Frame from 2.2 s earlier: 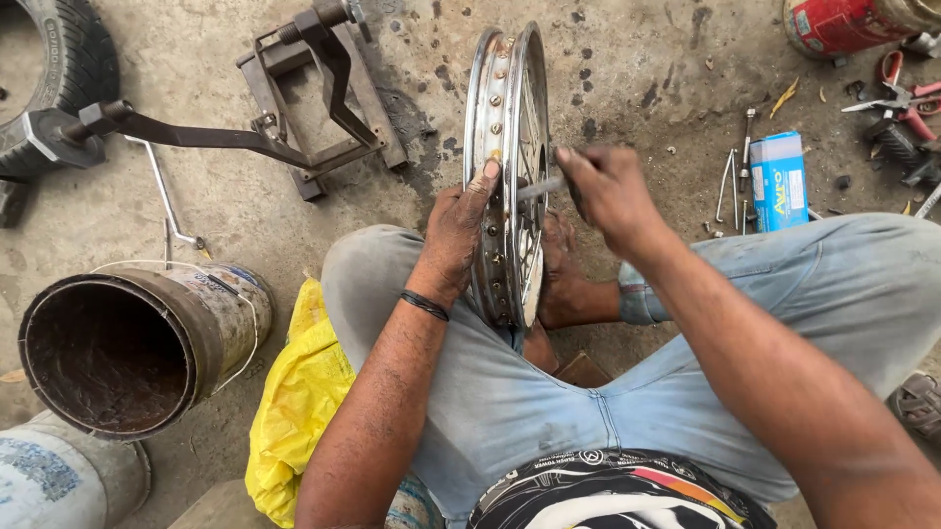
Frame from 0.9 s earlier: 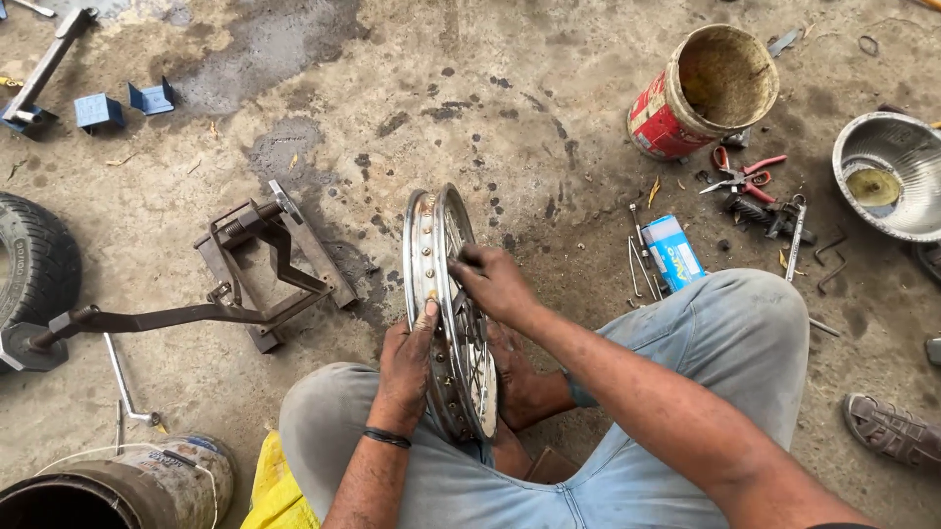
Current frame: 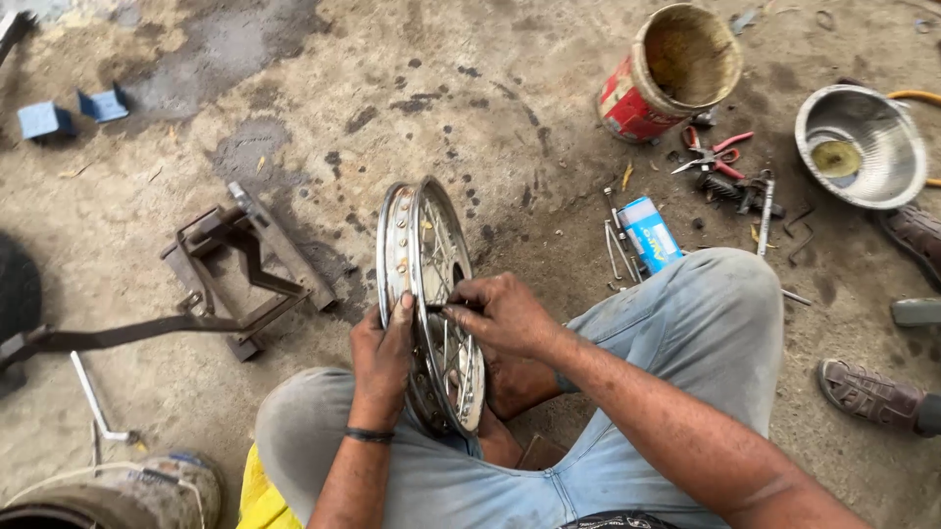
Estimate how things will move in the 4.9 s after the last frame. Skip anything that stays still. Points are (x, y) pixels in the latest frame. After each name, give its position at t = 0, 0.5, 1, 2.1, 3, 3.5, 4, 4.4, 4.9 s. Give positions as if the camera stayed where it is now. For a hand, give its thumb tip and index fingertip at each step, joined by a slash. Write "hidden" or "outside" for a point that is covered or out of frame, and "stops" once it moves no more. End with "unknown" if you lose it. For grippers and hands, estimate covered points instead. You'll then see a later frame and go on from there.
chrome spoked wheel rim: (429, 306) (412, 292) (406, 290) (413, 301) (415, 303) (416, 302) (412, 303) (421, 311) (404, 311)
small flat metal spoke wrench: (447, 309) (449, 288) (433, 286) (446, 319) (426, 320) (422, 319) (422, 312) (427, 322) (460, 295)
left hand: (405, 297)/(416, 311) (386, 287)/(405, 309) (390, 291)/(402, 302) (394, 286)/(396, 301) (389, 287)/(427, 294) (385, 294)/(420, 288) (380, 295)/(418, 291) (385, 296)/(425, 297) (405, 325)/(388, 310)
right hand: (456, 312)/(459, 307) (441, 295)/(445, 286) (422, 266)/(425, 255) (439, 318)/(455, 332) (421, 325)/(418, 305) (421, 324)/(422, 308) (425, 320)/(426, 305) (422, 327)/(423, 312) (449, 304)/(438, 284)

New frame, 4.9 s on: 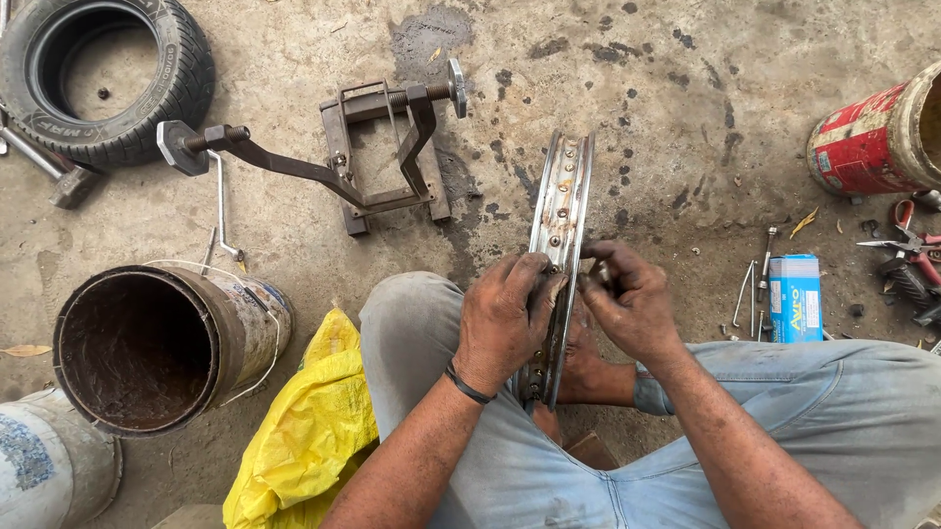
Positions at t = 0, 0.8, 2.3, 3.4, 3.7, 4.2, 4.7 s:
chrome spoked wheel rim: (557, 264) (559, 271) (555, 278) (550, 282) (548, 283) (544, 280) (539, 287)
small flat metal spoke wrench: (600, 273) (585, 275) (552, 285) (557, 284) (556, 282) (552, 281) (549, 291)
left hand: (551, 278)/(542, 257) (553, 280)/(551, 255) (540, 262)/(528, 246) (528, 261)/(528, 271) stops
right hand: (584, 276)/(583, 253) (551, 270)/(559, 266) (546, 276)/(547, 275) (532, 274)/(545, 275) (536, 276)/(540, 272) stops

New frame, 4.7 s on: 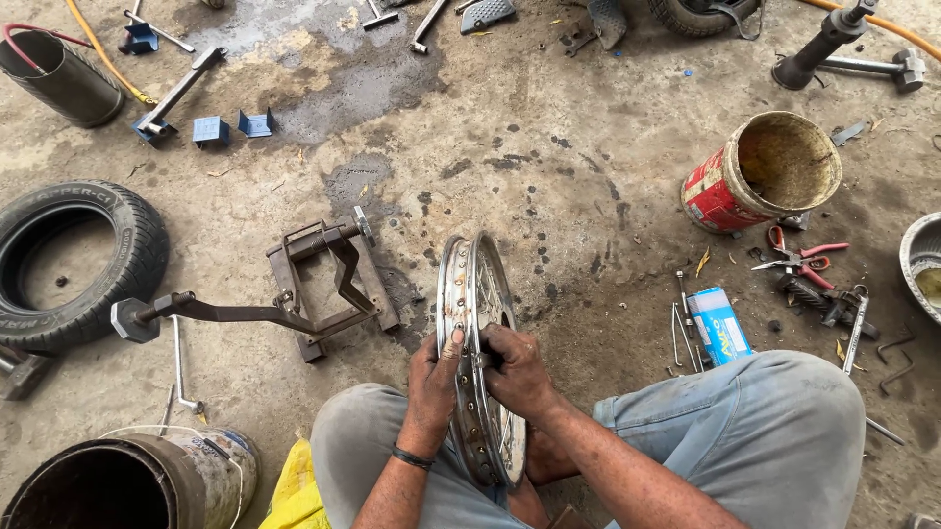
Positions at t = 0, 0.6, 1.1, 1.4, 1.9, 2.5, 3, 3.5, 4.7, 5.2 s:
chrome spoked wheel rim: (478, 357) (471, 335) (469, 335) (470, 346) (461, 354) (469, 357) stops
small flat metal spoke wrench: (488, 359) (488, 335) (486, 333) (488, 337) (516, 345) (486, 312) (494, 310) (496, 313) (502, 344) (492, 314)
left hand: (458, 333)/(468, 339) (438, 323)/(464, 334) (438, 318)/(471, 332) (447, 325)/(467, 340) (452, 333)/(462, 334) (454, 337)/(459, 334) (454, 335)/(459, 331) stops
right hand: (476, 342)/(472, 339) (475, 323)/(482, 333) (465, 323)/(472, 330) (472, 335)/(477, 334) (513, 361)/(516, 346) (501, 305)/(500, 304) (512, 315)/(514, 308) (506, 321)/(506, 315) (502, 345)/(513, 357) (485, 287)/(502, 304)

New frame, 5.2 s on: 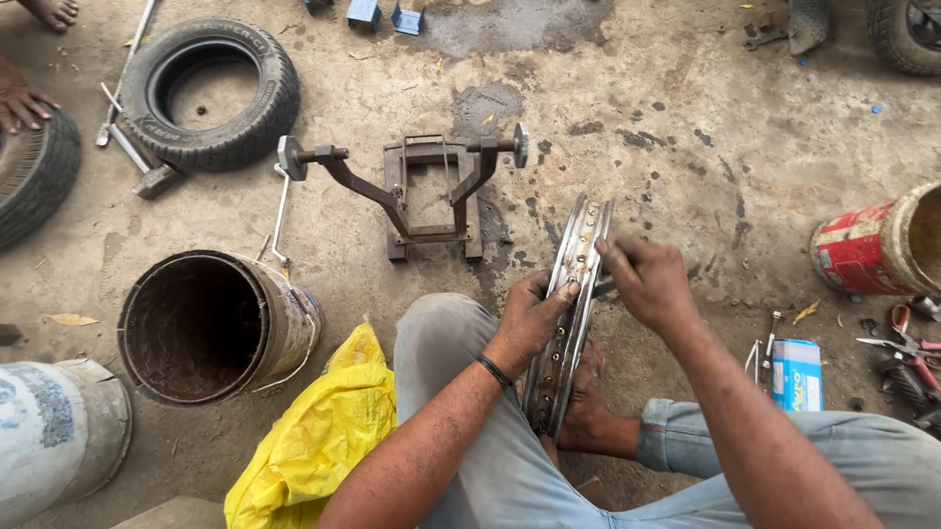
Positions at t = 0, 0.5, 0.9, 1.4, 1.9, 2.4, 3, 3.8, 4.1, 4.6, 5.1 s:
chrome spoked wheel rim: (569, 317) (603, 309) (586, 301) (582, 300) (582, 317) (574, 314) (574, 312) (591, 303) (599, 308) (598, 314) (590, 314)
small flat metal spoke wrench: (604, 287) (646, 269) hidden hidden hidden (608, 300) (623, 316) (595, 303) (595, 307) (591, 310) (587, 311)
left hand: (574, 288)/(576, 290) (612, 284)/(608, 287) (592, 268)/(593, 287) (584, 272)/(584, 289) (592, 283)/(590, 295) (580, 284)/(582, 294) (583, 293)/(575, 319) (574, 302)/(579, 277) (568, 308)/(568, 282) stops
right hand: (611, 258)/(618, 282) (653, 219)/(650, 255) (621, 303)/(629, 321) (606, 338)/(605, 353) (605, 327)/(608, 349) (611, 263)/(619, 298) (629, 337)/(615, 340) (569, 314)/(564, 305) (559, 314)/(555, 305) stops

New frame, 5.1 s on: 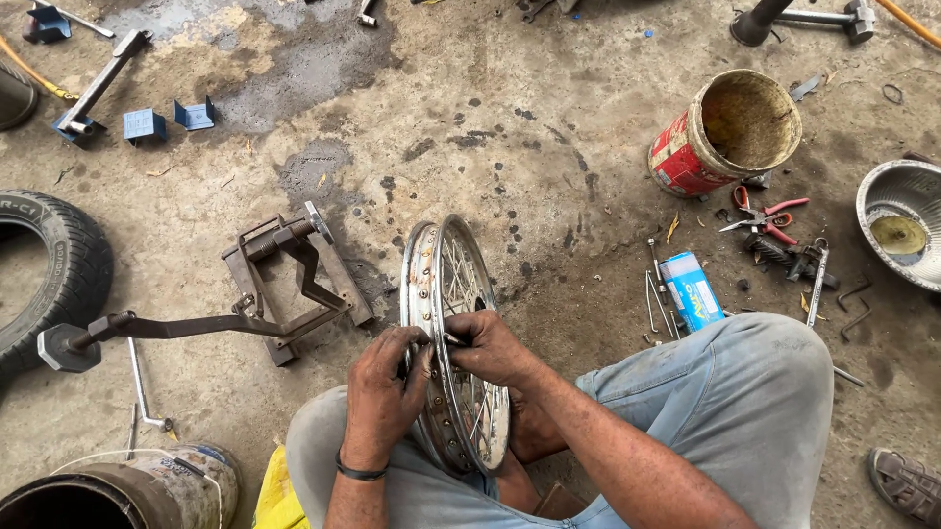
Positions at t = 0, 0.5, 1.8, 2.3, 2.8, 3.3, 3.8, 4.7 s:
left hand: (424, 359)/(420, 334) (422, 364)/(419, 337) (423, 330)/(400, 309) (420, 329)/(407, 309) (414, 329)/(404, 311) (412, 326)/(413, 318) (414, 326)/(416, 325) (426, 332)/(433, 365)
right hand: (435, 358)/(428, 351) (434, 360)/(430, 350) (439, 358)/(430, 338) (435, 360)/(425, 335) (431, 355)/(426, 344) (427, 357)/(424, 356) (432, 354)/(425, 352) (472, 346)/(467, 342)

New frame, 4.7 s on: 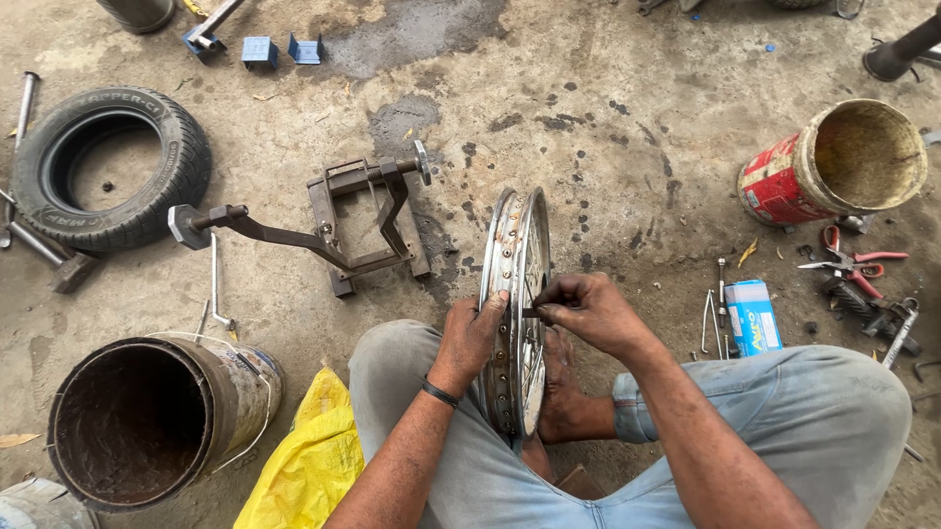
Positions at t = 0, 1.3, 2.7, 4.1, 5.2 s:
chrome spoked wheel rim: (513, 313) (520, 322) (524, 322) (521, 330) (518, 347)
small flat metal spoke wrench: (538, 312) (535, 336) hidden (537, 331) (533, 346)
left hand: (503, 294)/(501, 328) (496, 299)/(505, 310) (513, 304)/(524, 316) (500, 301)/(512, 319) (497, 306)/(507, 324)
right hand: (543, 317)/(538, 313) (544, 335)/(533, 344) (555, 279)/(549, 297) (551, 327)/(542, 341) (547, 350)/(543, 373)

